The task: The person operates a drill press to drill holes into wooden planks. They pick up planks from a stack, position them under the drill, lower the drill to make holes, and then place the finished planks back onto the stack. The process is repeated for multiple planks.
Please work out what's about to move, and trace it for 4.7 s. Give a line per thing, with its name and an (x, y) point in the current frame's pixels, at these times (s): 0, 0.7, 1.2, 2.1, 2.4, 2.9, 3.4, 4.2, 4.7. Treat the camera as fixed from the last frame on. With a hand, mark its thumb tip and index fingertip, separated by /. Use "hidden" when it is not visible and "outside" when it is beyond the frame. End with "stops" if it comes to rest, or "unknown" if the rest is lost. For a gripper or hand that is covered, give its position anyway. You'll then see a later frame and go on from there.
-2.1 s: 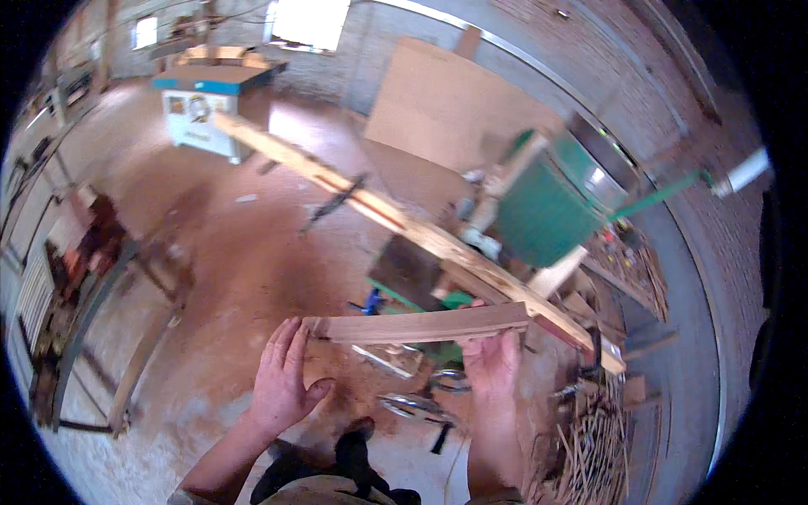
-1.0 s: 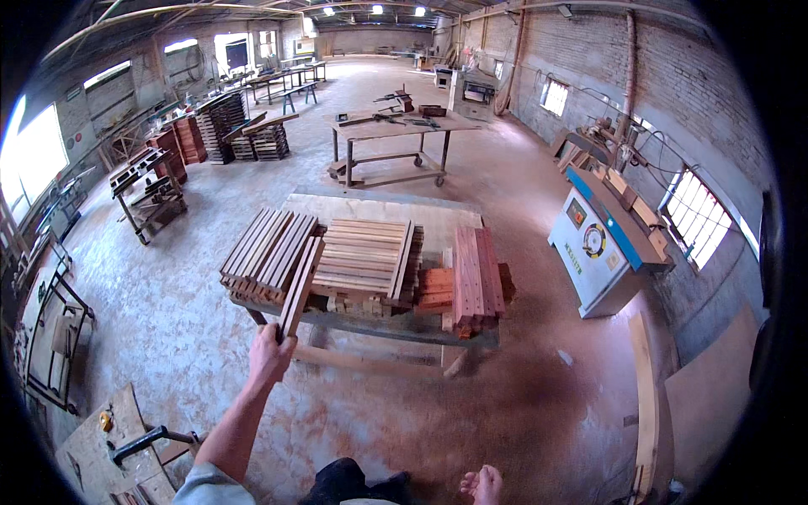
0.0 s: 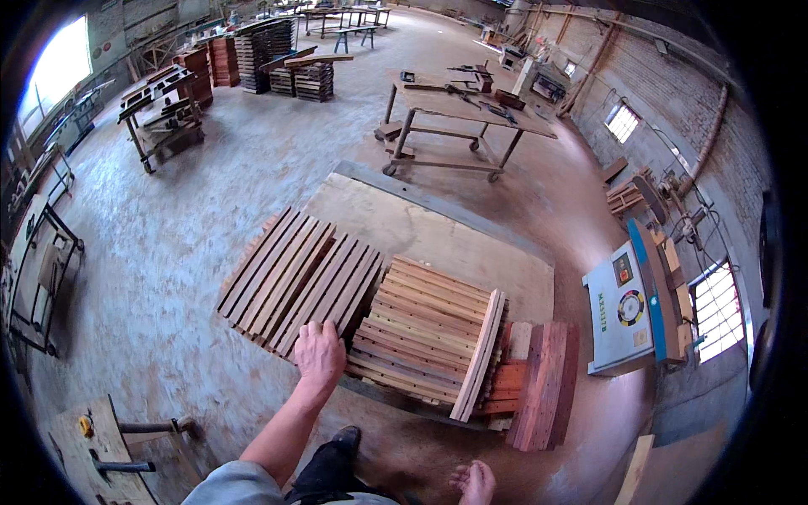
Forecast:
pair of curved wooden slats: (352, 294) (350, 306) (350, 306) (350, 306) (349, 304) (336, 296) (335, 302) (335, 302) hidden
pair of pale curved wooden slats: (480, 355) (480, 355) (480, 355) (480, 355) (480, 355) (480, 355) (487, 338) (478, 449) outside
narrow bunch of curved slats: (322, 288) (322, 288) (322, 288) (322, 288) (323, 287) (311, 279) (317, 278) (353, 327) hidden
left hand: (338, 340)/(330, 329) (271, 290)/(240, 259) (258, 283)/(246, 261) (245, 277)/(237, 253) (292, 316)/(294, 285) (302, 321)/(301, 291) (286, 332)/(287, 299) (447, 490)/(465, 478) outside
right hand: (477, 465)/(472, 461) (412, 416)/(406, 409) (280, 285)/(300, 289) (276, 279)/(292, 284) (332, 302)/(360, 305) (327, 299)/(346, 306) (458, 360)/(488, 358) outside/(463, 498) outside

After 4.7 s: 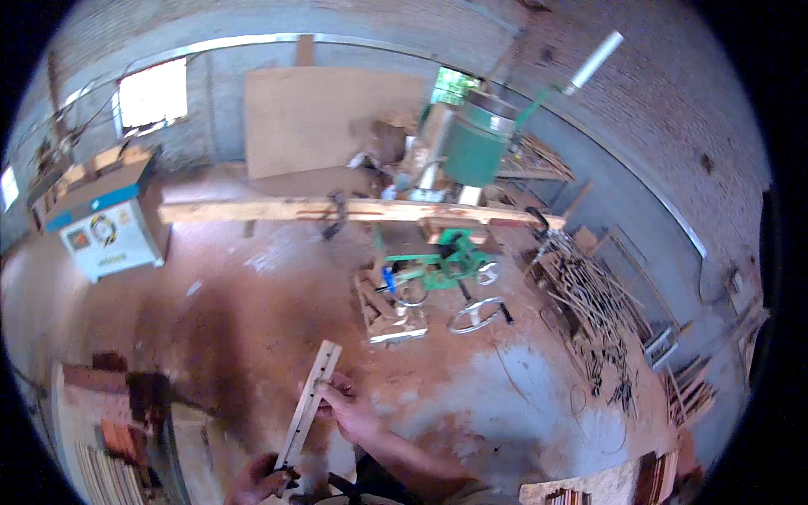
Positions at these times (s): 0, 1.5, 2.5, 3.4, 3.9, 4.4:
pair of pale curved wooden slats: (307, 407) (375, 221) (410, 231) stops
green drill feed lever with white grip: (555, 88) (555, 88) (555, 88) (555, 88) (555, 88) (531, 109)
black vise clamp lever: (465, 292) (465, 292) (465, 292) (485, 254) (423, 274) (423, 274)
left hand: (281, 471)/(284, 459) (338, 207)/(340, 208) (377, 218)/(378, 222) (386, 223)/(380, 226) stops
right hand: (318, 387)/(311, 382) (490, 252)/(494, 234) (489, 238)/(489, 224) (500, 222)/(493, 230) (522, 175)/(521, 178) (595, 97)/(593, 95)

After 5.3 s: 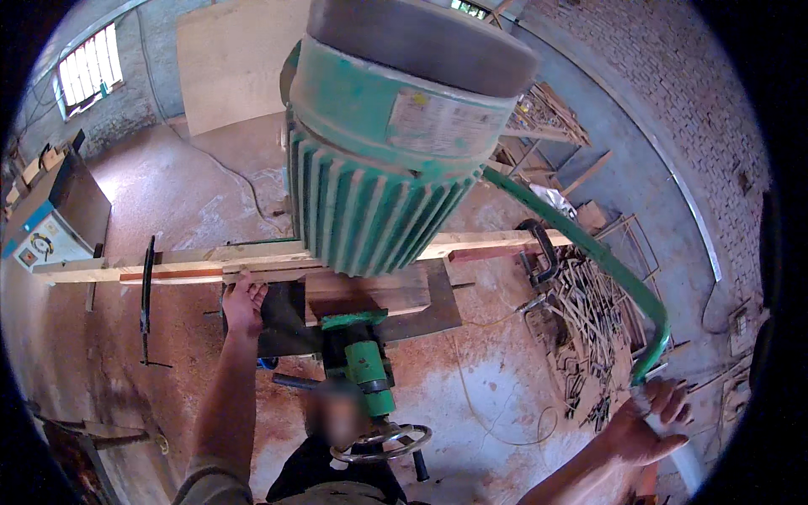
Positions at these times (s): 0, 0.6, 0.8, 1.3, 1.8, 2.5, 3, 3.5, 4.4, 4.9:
pair of pale curved wooden slats: (303, 270) (302, 270) (298, 271) (290, 272) (304, 273) (363, 268) (383, 263) (392, 262) (382, 266) (369, 265)
green drill feed lever with white grip: (619, 275) (552, 325) (564, 314) (628, 9) stops
black vise clamp lever: (295, 381) (295, 381) (295, 381) (295, 381) (418, 371) (416, 372) (416, 372) (416, 372) (416, 372) (345, 369)
green drill press motor head: (391, 141) (384, 148) (383, 143) (397, 115) stops
left hand: (246, 273)/(245, 271) (243, 269)/(245, 271) (239, 273)/(242, 273) (218, 280)/(216, 280) (225, 279)/(224, 281) (268, 269)/(267, 270) (295, 265)/(289, 252) (301, 272)/(303, 266) (307, 276)/(304, 275) (300, 280)/(298, 269)
right hand: (682, 441)/(674, 424) (569, 471)/(577, 443) (598, 459)/(599, 434) (608, 225)/(574, 188) (462, 326)/(451, 342) (421, 271)/(422, 265) (441, 269)/(441, 262) (431, 303)/(426, 300) (421, 313)/(422, 302) (354, 349)/(343, 353)

